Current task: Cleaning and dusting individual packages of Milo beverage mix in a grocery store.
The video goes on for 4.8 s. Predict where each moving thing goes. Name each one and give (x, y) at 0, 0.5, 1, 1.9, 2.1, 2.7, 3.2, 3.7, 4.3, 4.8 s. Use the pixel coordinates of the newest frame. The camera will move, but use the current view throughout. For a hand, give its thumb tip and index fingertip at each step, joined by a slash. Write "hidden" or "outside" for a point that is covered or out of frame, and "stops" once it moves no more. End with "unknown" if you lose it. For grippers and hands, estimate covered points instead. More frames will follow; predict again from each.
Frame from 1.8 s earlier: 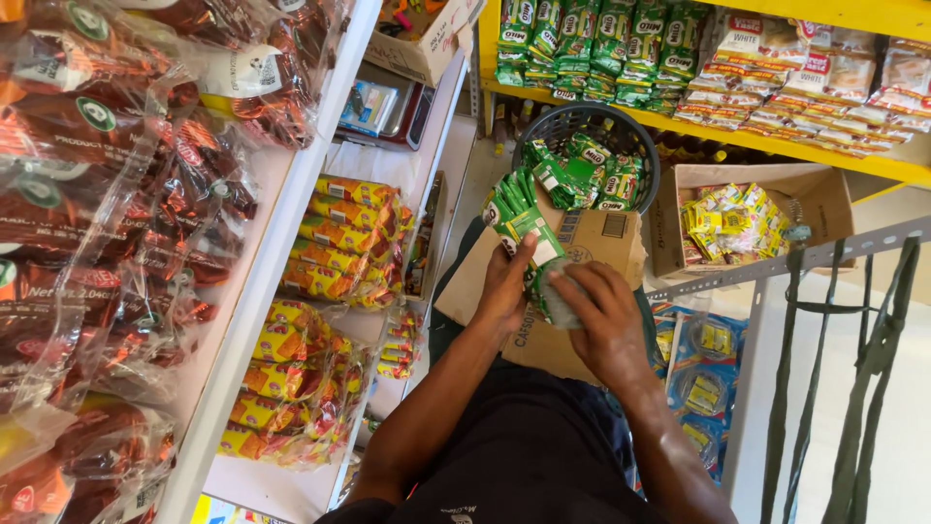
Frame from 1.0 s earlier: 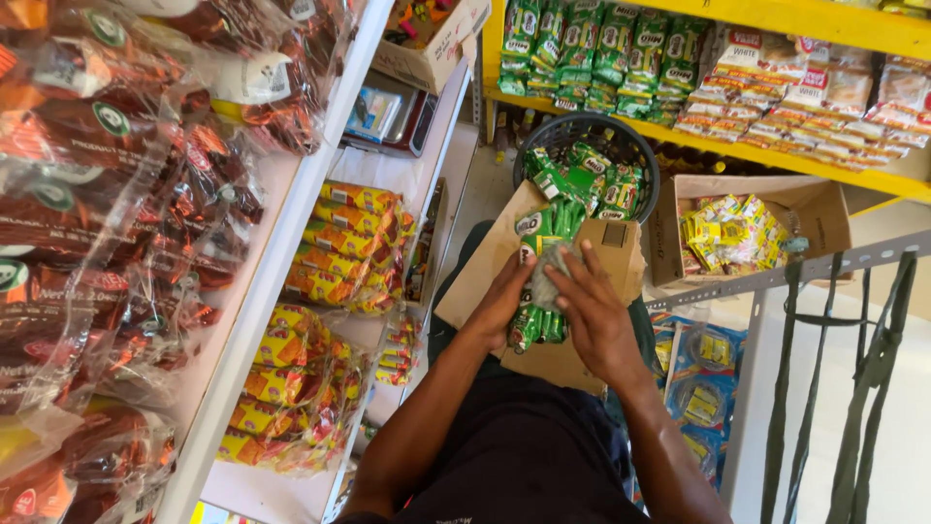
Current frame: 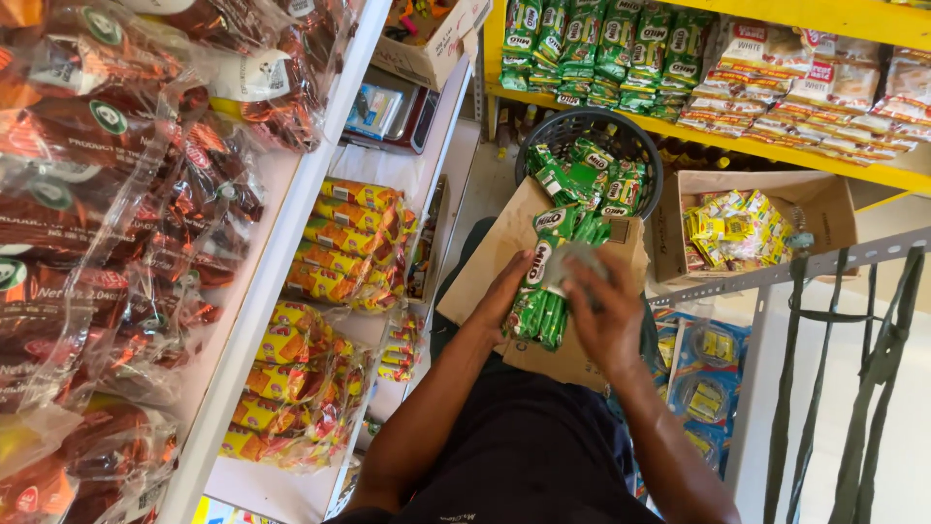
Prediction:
green Milo sachet bundle: (553, 274) (556, 262) (556, 268) (576, 294) (591, 298) (594, 301) (572, 286) (575, 295) (571, 290) (550, 274)
grey cleaning cloth: (570, 265) (542, 304) (549, 297) (602, 253) (624, 243) (617, 259) (630, 260) (612, 246) (592, 257) (572, 276)
left hand: (531, 249)/(538, 258) (530, 239)/(530, 255) (538, 257)/(535, 248) (583, 304)/(560, 258) (590, 315)/(568, 262) (598, 310)/(579, 258) (575, 293)/(550, 247) (577, 308)/(558, 257) (578, 303)/(553, 251) (545, 268)/(526, 237)
right hand: (566, 282)/(569, 266) (540, 316)/(541, 304) (547, 313)/(545, 299) (594, 263)/(586, 255) (606, 262)/(600, 252) (610, 270)/(599, 263) (623, 275)/(620, 261) (596, 259)/(599, 249) (585, 272)/(579, 265) (570, 288)/(569, 279)

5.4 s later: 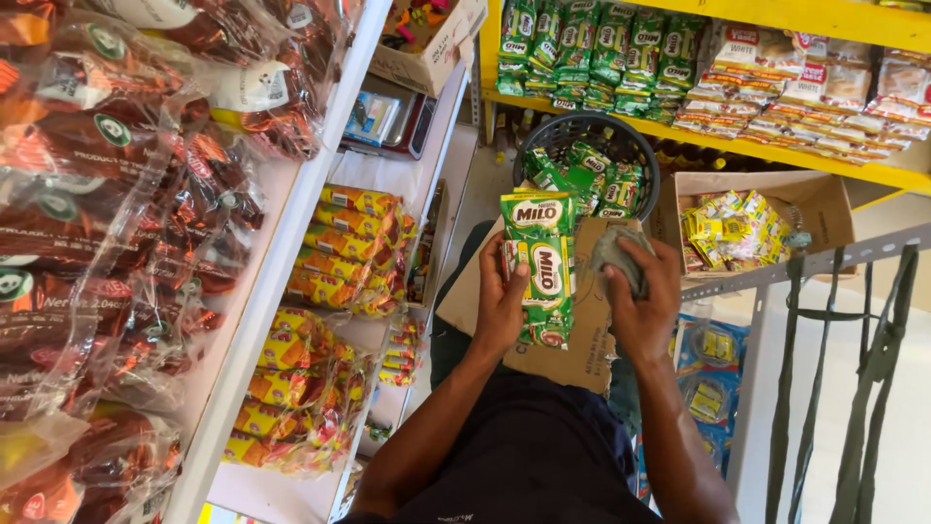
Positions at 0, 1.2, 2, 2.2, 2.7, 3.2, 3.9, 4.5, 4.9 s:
green Milo sachet bundle: (540, 269) (514, 246) (522, 251) (532, 257) (611, 298) (615, 297) (606, 313) (614, 328) (613, 328)
grey cleaning cloth: (618, 255) (598, 266) (592, 283) (594, 272) (558, 272) (506, 273) (540, 285) (548, 296) (542, 306)
left hand: (528, 264)/(509, 234) (467, 245)/(534, 245) (497, 257)/(519, 248) (533, 270)/(540, 246) (571, 276)/(567, 246) (502, 251)/(496, 264) (543, 281)/(530, 268) (522, 285)/(535, 277) (552, 336)/(548, 291)
right hand: (610, 266)/(619, 242) (589, 268)/(591, 253) (603, 276)/(605, 263) (616, 267)/(616, 247) (661, 277)/(621, 261) (661, 273)/(609, 260) (648, 299)/(596, 280) (652, 329)/(597, 291) (653, 329)/(597, 288)

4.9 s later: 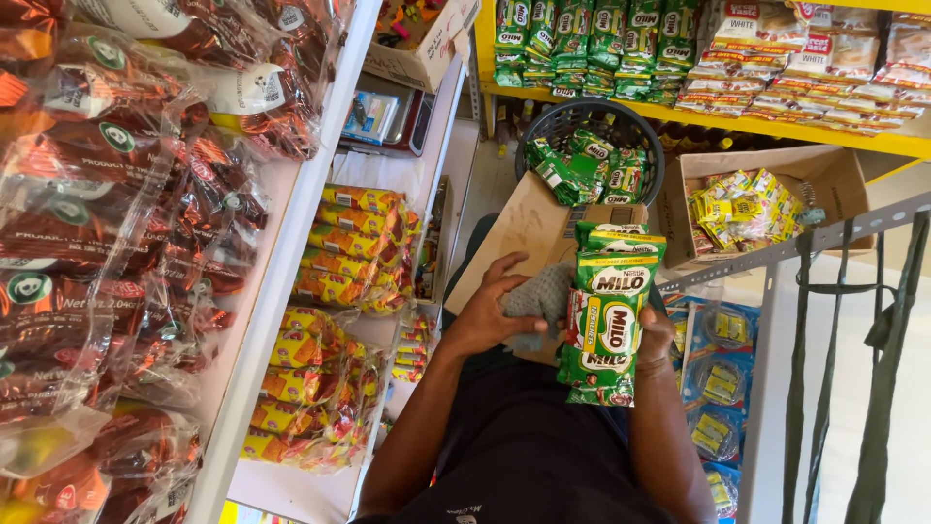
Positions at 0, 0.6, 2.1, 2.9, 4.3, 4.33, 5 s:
green Milo sachet bundle: (611, 317) (597, 289) (597, 278) (597, 288) (590, 293) (590, 293) (603, 289)
grey cleaning cloth: (540, 298) (513, 252) (608, 318) (552, 245) (528, 225) (526, 226) (586, 292)
left hand: (550, 328)/(545, 283) (526, 262)/(513, 253) (586, 331)/(620, 313) (560, 255)/(563, 232) (531, 229)/(532, 200) (535, 238)/(538, 210) (596, 317)/(592, 274)
right hand: (650, 316)/(594, 278) (644, 269)/(607, 261) (637, 263)/(606, 252) (654, 259)/(614, 256) (628, 265)/(560, 274) (628, 263)/(565, 273) (627, 262)/(556, 266)

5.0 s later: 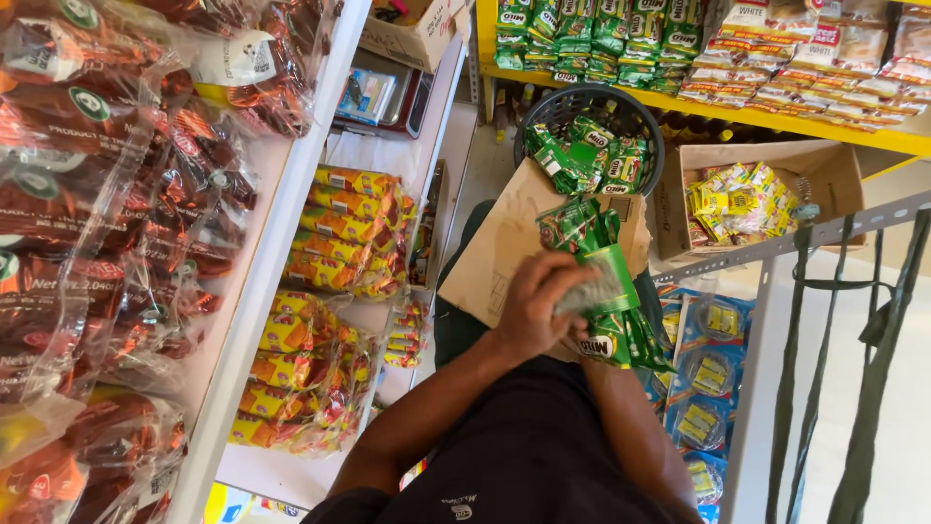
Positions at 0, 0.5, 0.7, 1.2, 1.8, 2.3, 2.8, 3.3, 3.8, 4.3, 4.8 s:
green Milo sachet bundle: (604, 285) (595, 293) (594, 292) (587, 280) (581, 298) (578, 304) (571, 289) (551, 323) (566, 274) stops
grey cleaning cloth: (588, 288) (579, 274) (538, 223) (537, 290) (539, 283) (537, 288) (529, 286) (538, 284) (458, 224) (561, 261) (525, 215)
left hand: (597, 313)/(595, 270) (574, 279)/(585, 256) (538, 223)/(541, 204) (536, 263)/(543, 255) (575, 317)/(563, 256) (562, 327)/(562, 277) (559, 303)/(557, 274) (542, 326)/(553, 304) (471, 199)/(457, 182) (572, 278)/(596, 242) (522, 221)/(529, 188)
right hand: (628, 259)/(557, 261) (623, 254)/(564, 254) (623, 249)/(569, 248) (625, 260)/(600, 259) (584, 264)/(613, 234) (598, 246)/(616, 266) (622, 259)/(600, 242) (611, 309)/(583, 268) (605, 287)/(601, 280) (592, 299)/(598, 288) (600, 301)/(608, 288)

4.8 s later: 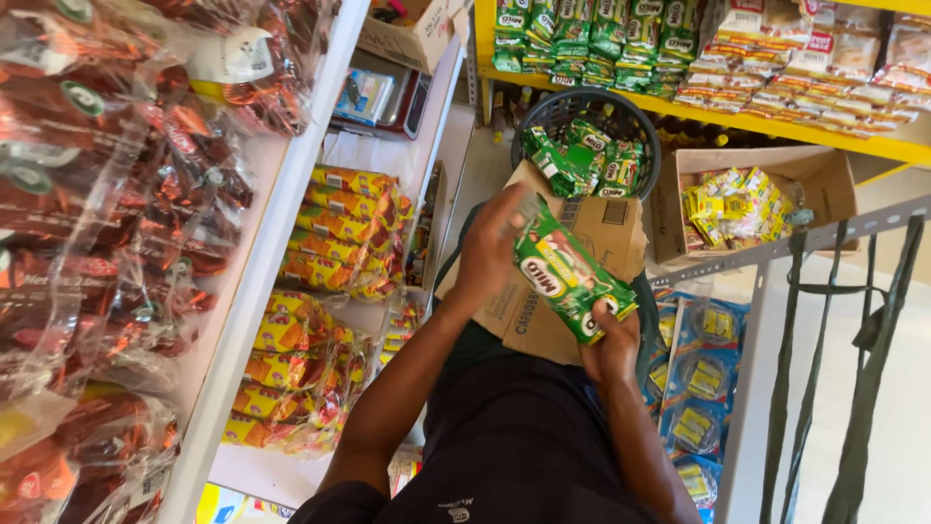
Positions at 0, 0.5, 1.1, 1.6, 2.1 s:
green Milo sachet bundle: (569, 268) (553, 261) (584, 260) (586, 270) (546, 260)
grey cleaning cloth: (524, 213) (571, 261) (487, 205) (552, 197) (523, 286)
left hand: (521, 218)/(528, 186) (575, 279)/(597, 264) (464, 188)/(466, 161) (553, 200)/(566, 182) (529, 234)/(540, 236)
right hand: (597, 300)/(606, 287) (603, 291)/(589, 289) (615, 283)/(610, 266) (605, 310)/(626, 283) (530, 341)/(558, 280)

